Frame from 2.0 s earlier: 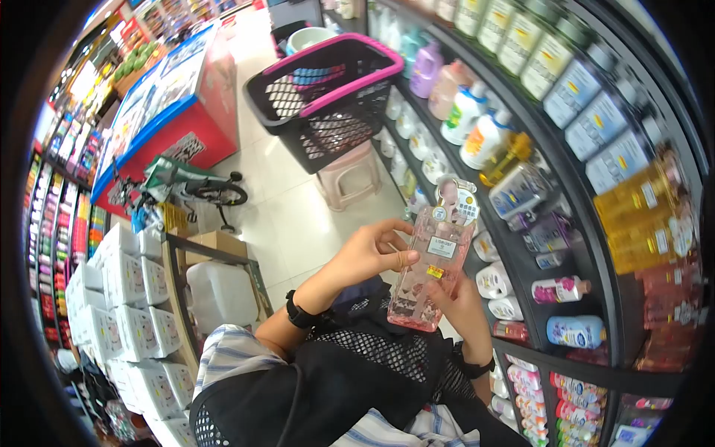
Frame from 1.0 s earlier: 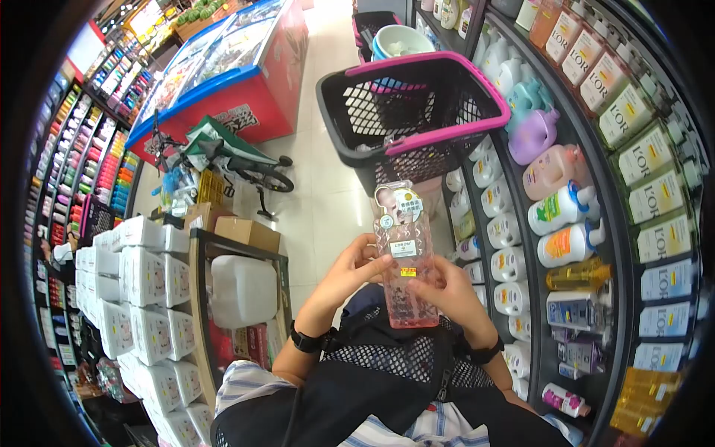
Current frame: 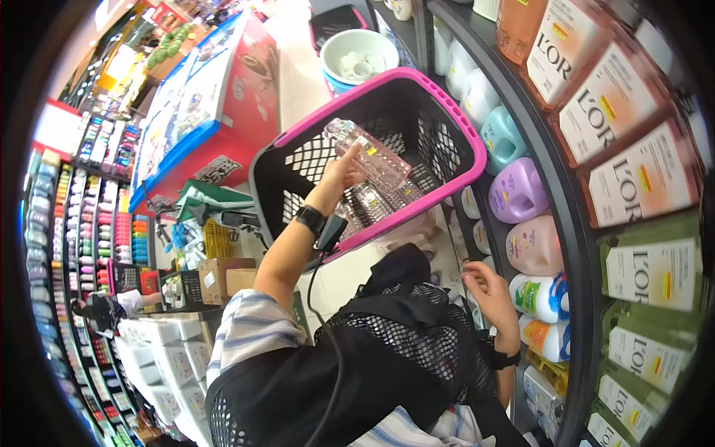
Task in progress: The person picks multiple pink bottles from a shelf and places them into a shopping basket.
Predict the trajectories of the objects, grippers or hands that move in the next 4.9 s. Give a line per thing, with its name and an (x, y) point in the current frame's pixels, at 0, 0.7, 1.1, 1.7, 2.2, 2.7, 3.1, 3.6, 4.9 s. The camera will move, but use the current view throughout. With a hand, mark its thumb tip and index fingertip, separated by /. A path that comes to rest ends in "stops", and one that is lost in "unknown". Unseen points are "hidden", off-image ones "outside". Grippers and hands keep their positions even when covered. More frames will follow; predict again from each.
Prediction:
clear pink pump bottle: (372, 159) (420, 178) (420, 182) hidden hidden hidden hidden hidden hidden
left hand: (358, 146)/(365, 158) (422, 177)/(418, 167) (416, 169)/(413, 177) (527, 423)/(519, 406) outside/(467, 446) outside outside unknown
right hand: (466, 277)/(466, 268) (479, 272)/(478, 272) (461, 293)/(466, 290) (435, 402)/(443, 399) (413, 446)/(418, 443) outside outside outside outside

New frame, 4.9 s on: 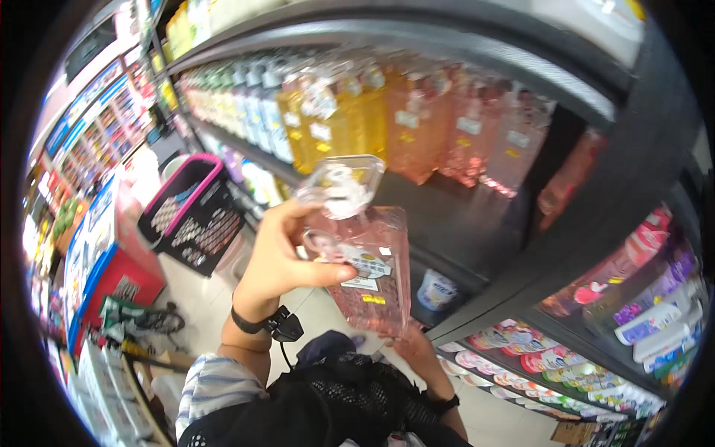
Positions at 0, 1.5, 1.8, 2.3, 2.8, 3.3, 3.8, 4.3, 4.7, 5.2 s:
clear pink pump bottle: (363, 259) (200, 254) (192, 220) (170, 193) (195, 193) (228, 215) (228, 213) hidden hidden hidden
left hand: (354, 275)/(350, 209) (180, 251)/(187, 247) (177, 212)/(182, 215) (160, 188)/(164, 192) (190, 186)/(192, 191) (222, 206)/(220, 214) (220, 214)/(221, 214) (193, 139)/(192, 146) (210, 236)/(210, 227) (261, 290)/(260, 277)
right hand: (389, 346)/(388, 325) (195, 266)/(199, 253) (197, 217)/(199, 218) (224, 190)/(223, 194) (233, 187)/(233, 190) (238, 201)/(241, 205) (231, 206)/(234, 210) (235, 228)/(241, 230) (249, 295)/(259, 298) (278, 322)/(289, 319)

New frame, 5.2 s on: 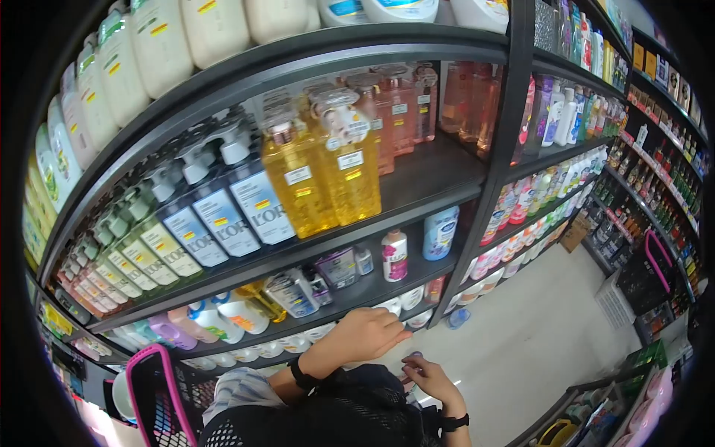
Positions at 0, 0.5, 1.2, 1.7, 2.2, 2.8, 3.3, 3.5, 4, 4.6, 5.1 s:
small water bottle with green label: hidden hidden (344, 366) (344, 366) (344, 366) (344, 366) (344, 366) (344, 366) (335, 377) (345, 370) (399, 348)
left hand: (407, 338)/(390, 335) (461, 223)/(450, 222) (449, 324)/(445, 328) (404, 402)/(402, 414) (375, 429)/(381, 433) (385, 415)/(380, 426) (371, 419)/(364, 428) (369, 418)/(360, 427) (370, 417)/(363, 425) (375, 419)/(369, 428) (376, 410)/(374, 418)
right hand: (406, 370)/(405, 361) (453, 307)/(449, 302) (458, 312)/(448, 311) (431, 344)/(425, 342) (380, 372)/(379, 370) (353, 374)/(352, 373) (357, 375)/(352, 373) (360, 373)/(356, 372) (345, 375)/(343, 375) (352, 370)/(350, 370) (333, 392)/(330, 394)

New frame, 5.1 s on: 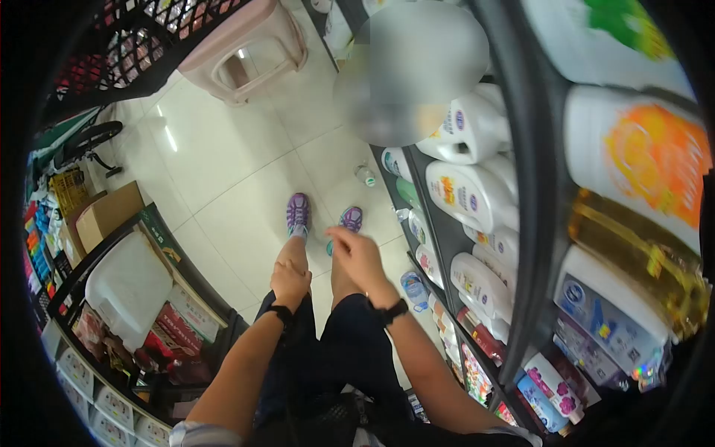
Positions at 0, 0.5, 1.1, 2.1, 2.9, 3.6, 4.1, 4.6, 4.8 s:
clear pink pump bottle: (634, 427) (634, 427) (634, 427) (616, 445) hidden hidden hidden outside outside
left hand: (305, 272)/(289, 267) (288, 270)/(290, 267) (354, 275)/(349, 264) (326, 301)/(323, 291) outside unknown
right hand: (336, 242)/(330, 233) (464, 412)/(457, 404) outside outside unknown

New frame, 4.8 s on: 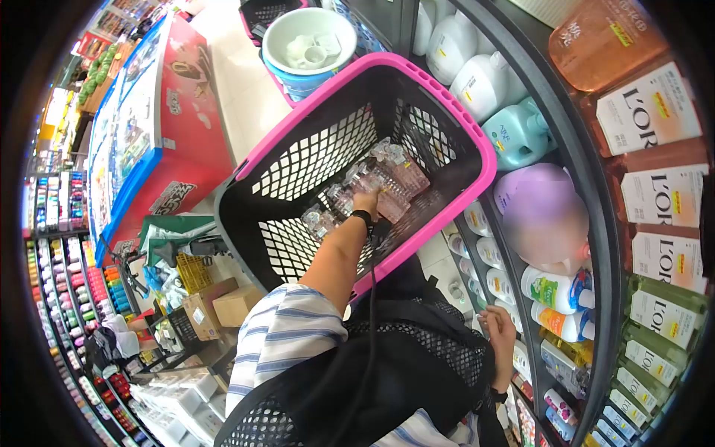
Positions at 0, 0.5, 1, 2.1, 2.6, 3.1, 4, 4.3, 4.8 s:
left hand: (380, 186)/(370, 193) (380, 180)/(382, 185) (391, 169)/(390, 181) outside/(491, 440) outside outside unknown
right hand: (490, 316)/(486, 311) (464, 323)/(466, 315) (450, 350)/(454, 342) outside outside outside/(512, 446) outside stops

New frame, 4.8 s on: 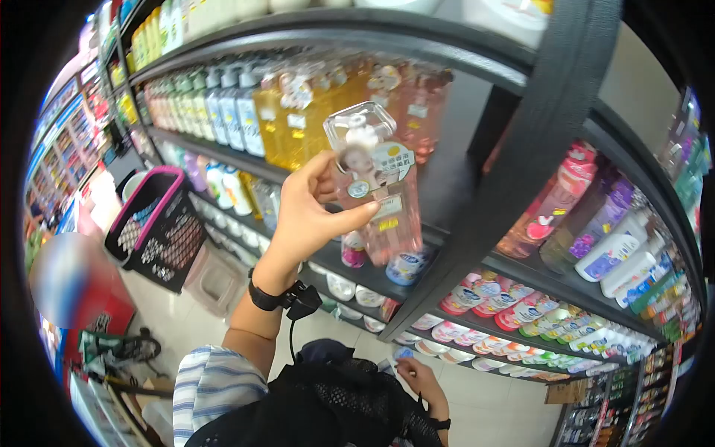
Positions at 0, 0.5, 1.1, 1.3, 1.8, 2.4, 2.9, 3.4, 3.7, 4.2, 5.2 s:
clear pink pump bottle: (380, 190) (331, 345) (266, 337) (240, 326) (190, 333) (162, 305) (145, 228) (135, 211) (162, 235) (180, 246) hidden
left hand: (373, 205)/(357, 158) (318, 337)/(317, 316) (246, 332)/(242, 321) (217, 320)/(215, 314) (170, 327)/(171, 326) (145, 296)/(147, 302) (138, 221)/(144, 225) (133, 205)/(134, 210) (157, 226)/(159, 231) (176, 244)/(176, 244) (171, 233)/(174, 230)
right hand: (397, 370)/(399, 361) (342, 382)/(340, 350) (280, 370)/(280, 346) (250, 353)/(253, 333) (195, 348)/(199, 335) (169, 308)/(173, 302) (148, 226)/(150, 223) (169, 194)/(169, 197) (179, 197)/(180, 200) (183, 208)/(185, 211) (193, 238)/(197, 238)

